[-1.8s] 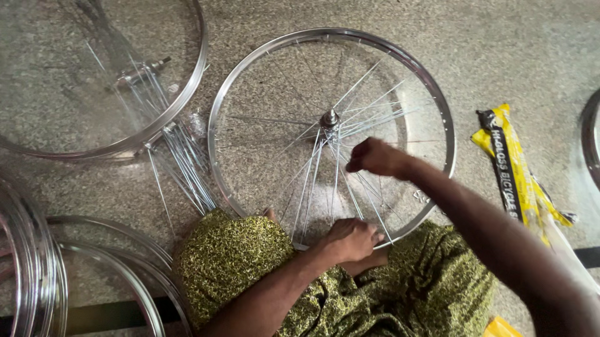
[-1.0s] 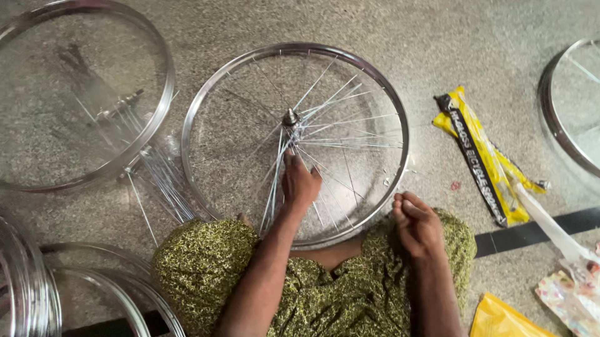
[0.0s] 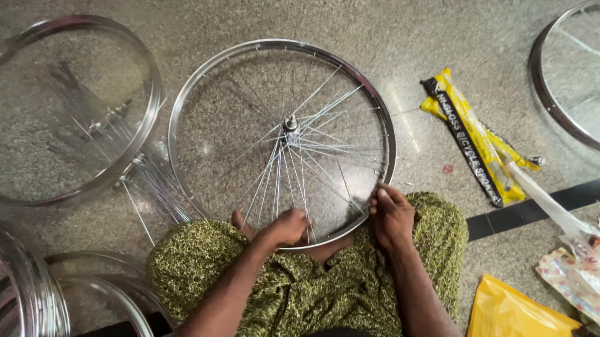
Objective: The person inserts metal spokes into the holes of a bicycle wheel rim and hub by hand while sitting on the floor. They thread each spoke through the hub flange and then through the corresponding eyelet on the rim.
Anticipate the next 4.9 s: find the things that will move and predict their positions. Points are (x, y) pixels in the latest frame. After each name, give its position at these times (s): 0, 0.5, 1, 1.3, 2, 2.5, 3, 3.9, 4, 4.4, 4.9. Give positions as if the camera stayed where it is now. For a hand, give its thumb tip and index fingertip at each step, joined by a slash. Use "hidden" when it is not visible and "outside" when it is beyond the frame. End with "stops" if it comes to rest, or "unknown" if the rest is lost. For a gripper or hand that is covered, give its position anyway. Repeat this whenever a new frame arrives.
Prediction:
partly laced chrome bicycle wheel with hub and spokes: (282, 142) (286, 130) (271, 133) (267, 137) (269, 136) (267, 139) (269, 138) (269, 137) (268, 137) (265, 135) (266, 131)
left hand: (311, 220)/(303, 231) (331, 205)/(327, 203) (335, 203)/(330, 203) (334, 206)/(329, 206) (331, 204)/(326, 205) (335, 205)/(329, 206) (335, 206)/(332, 204) (336, 211)/(329, 215) (337, 210)/(333, 218) (332, 206)/(332, 208) (333, 206)/(328, 208)
right hand: (381, 192)/(378, 184) (368, 224)/(363, 217) (344, 224)/(344, 224) (345, 222)/(346, 224) (348, 217)/(351, 217) (340, 226)/(342, 226) (343, 222)/(351, 218) (341, 217)/(343, 218) (341, 217)/(344, 218) (349, 216)/(348, 213) (308, 205)/(306, 213)

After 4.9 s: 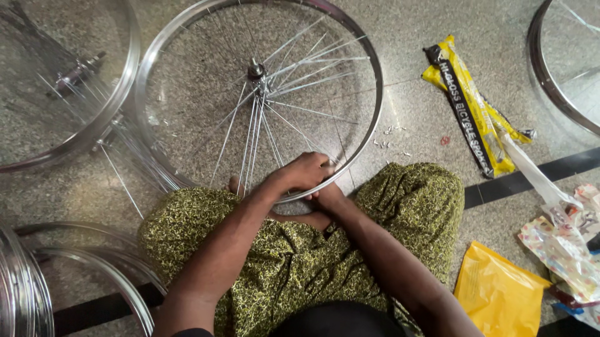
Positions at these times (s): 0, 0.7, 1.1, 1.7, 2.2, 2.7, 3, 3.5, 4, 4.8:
left hand: (331, 171)/(326, 174) (313, 176)/(309, 184) (303, 185)/(290, 183) (320, 165)/(315, 163) (325, 168)/(313, 166) (324, 167)/(315, 165) (321, 171)/(319, 166) (325, 174)/(320, 181) (326, 171)/(325, 172) (330, 167)/(325, 175)
right hand: (304, 173)/(302, 182) (358, 164)/(356, 161) (349, 179)/(348, 173) (326, 180)/(330, 185) (332, 183)/(336, 185) (333, 178)/(338, 180) stops

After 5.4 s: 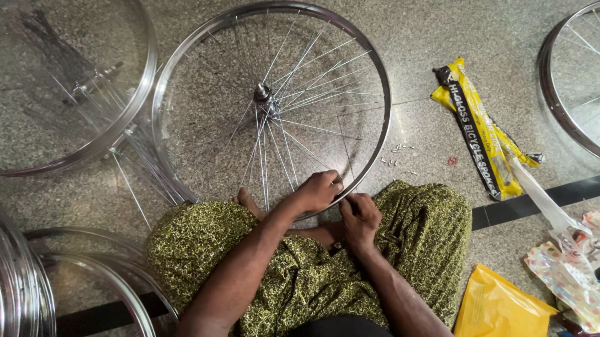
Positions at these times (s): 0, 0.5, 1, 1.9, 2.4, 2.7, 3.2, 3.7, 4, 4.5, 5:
partly laced chrome bicycle wheel with hub and spokes: (271, 112) (270, 109) (273, 110) (263, 107) (262, 114) (260, 116) (260, 106) (251, 96) (255, 91) (263, 89) (269, 91)
left hand: (340, 186)/(337, 191) (341, 186)/(337, 193) (340, 188)/(334, 197) (325, 205)/(322, 206) (324, 208)/(321, 212) (317, 211)/(318, 211) (300, 95)/(307, 116) (302, 103)/(296, 88) (303, 119)/(304, 116) (316, 155)/(320, 160) (335, 165)/(331, 166)
right hand: (346, 198)/(347, 199) (344, 198)/(344, 198) (347, 200)/(347, 198) (390, 168)/(390, 158) (387, 164)/(388, 158) (382, 152)/(385, 148) (373, 146)/(376, 148) (367, 147)/(369, 148) (368, 146)/(369, 149) (373, 144)/(370, 146) (357, 182)/(354, 174)

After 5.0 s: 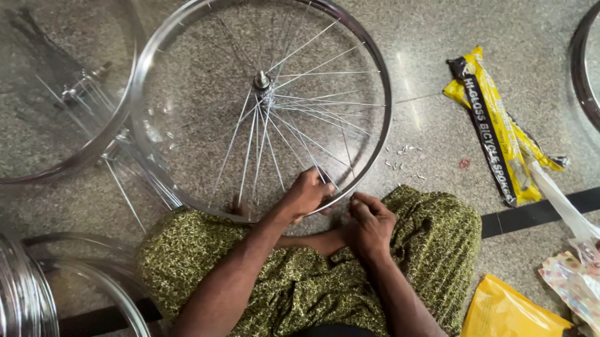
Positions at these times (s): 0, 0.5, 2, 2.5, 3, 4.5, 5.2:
partly laced chrome bicycle wheel with hub and spokes: (262, 106) (268, 112) (263, 115) (264, 115) (263, 113) (275, 114) (274, 115)
left hand: (332, 185)/(328, 185) (339, 190)/(333, 191) (337, 198)/(326, 208) (338, 196)/(331, 203) (339, 199)/(337, 200) (333, 177)/(329, 177) (342, 195)/(333, 189)
right hand: (355, 206)/(351, 196) (347, 208)/(347, 210) (342, 207)/(348, 206) (343, 208)/(348, 205) (387, 187)/(384, 175) (349, 205)/(345, 202) (349, 211)/(353, 212)

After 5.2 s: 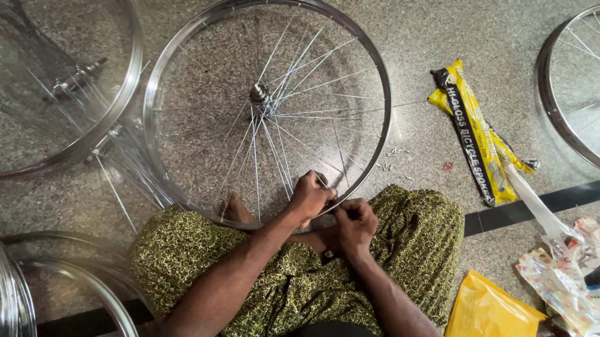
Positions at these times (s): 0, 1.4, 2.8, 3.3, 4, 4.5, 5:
partly laced chrome bicycle wheel with hub and spokes: (267, 112) (268, 108) (267, 110) (267, 110) (264, 112) (271, 129) (278, 122)
left hand: (333, 193)/(325, 188) (334, 192)/(328, 200) (344, 187)/(342, 191) (345, 187)/(343, 188) (338, 191)/(331, 197) (333, 233)/(329, 220) (331, 225)/(330, 205)
right hand: (340, 209)/(344, 210) (340, 203)/(344, 205) (347, 204)/(352, 200) (349, 203)/(352, 198) (337, 190)/(332, 194) (292, 154)/(299, 131) (279, 124)/(278, 103)

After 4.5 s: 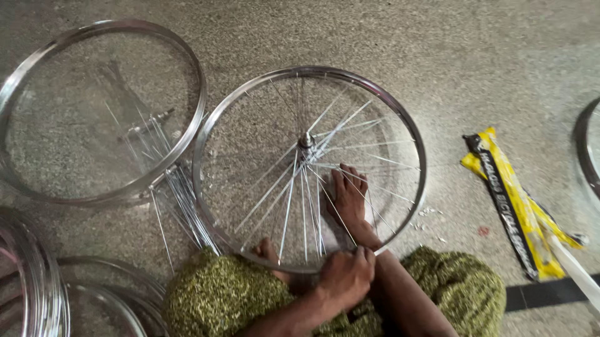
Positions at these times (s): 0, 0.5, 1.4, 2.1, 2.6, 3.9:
partly laced chrome bicycle wheel with hub and spokes: (309, 168) (316, 163) (396, 107) (325, 154) (316, 164) (329, 151)
left hand: (361, 270)/(358, 257) (362, 261)/(360, 242) (340, 199)/(334, 168) (328, 181)/(320, 150) (322, 175)/(304, 158) (324, 188)/(320, 191)
right hand: (325, 192)/(334, 171) (315, 164)/(315, 146) (416, 140)/(417, 142) (340, 130)/(344, 133) (337, 114)/(318, 116) (350, 182)/(354, 183)

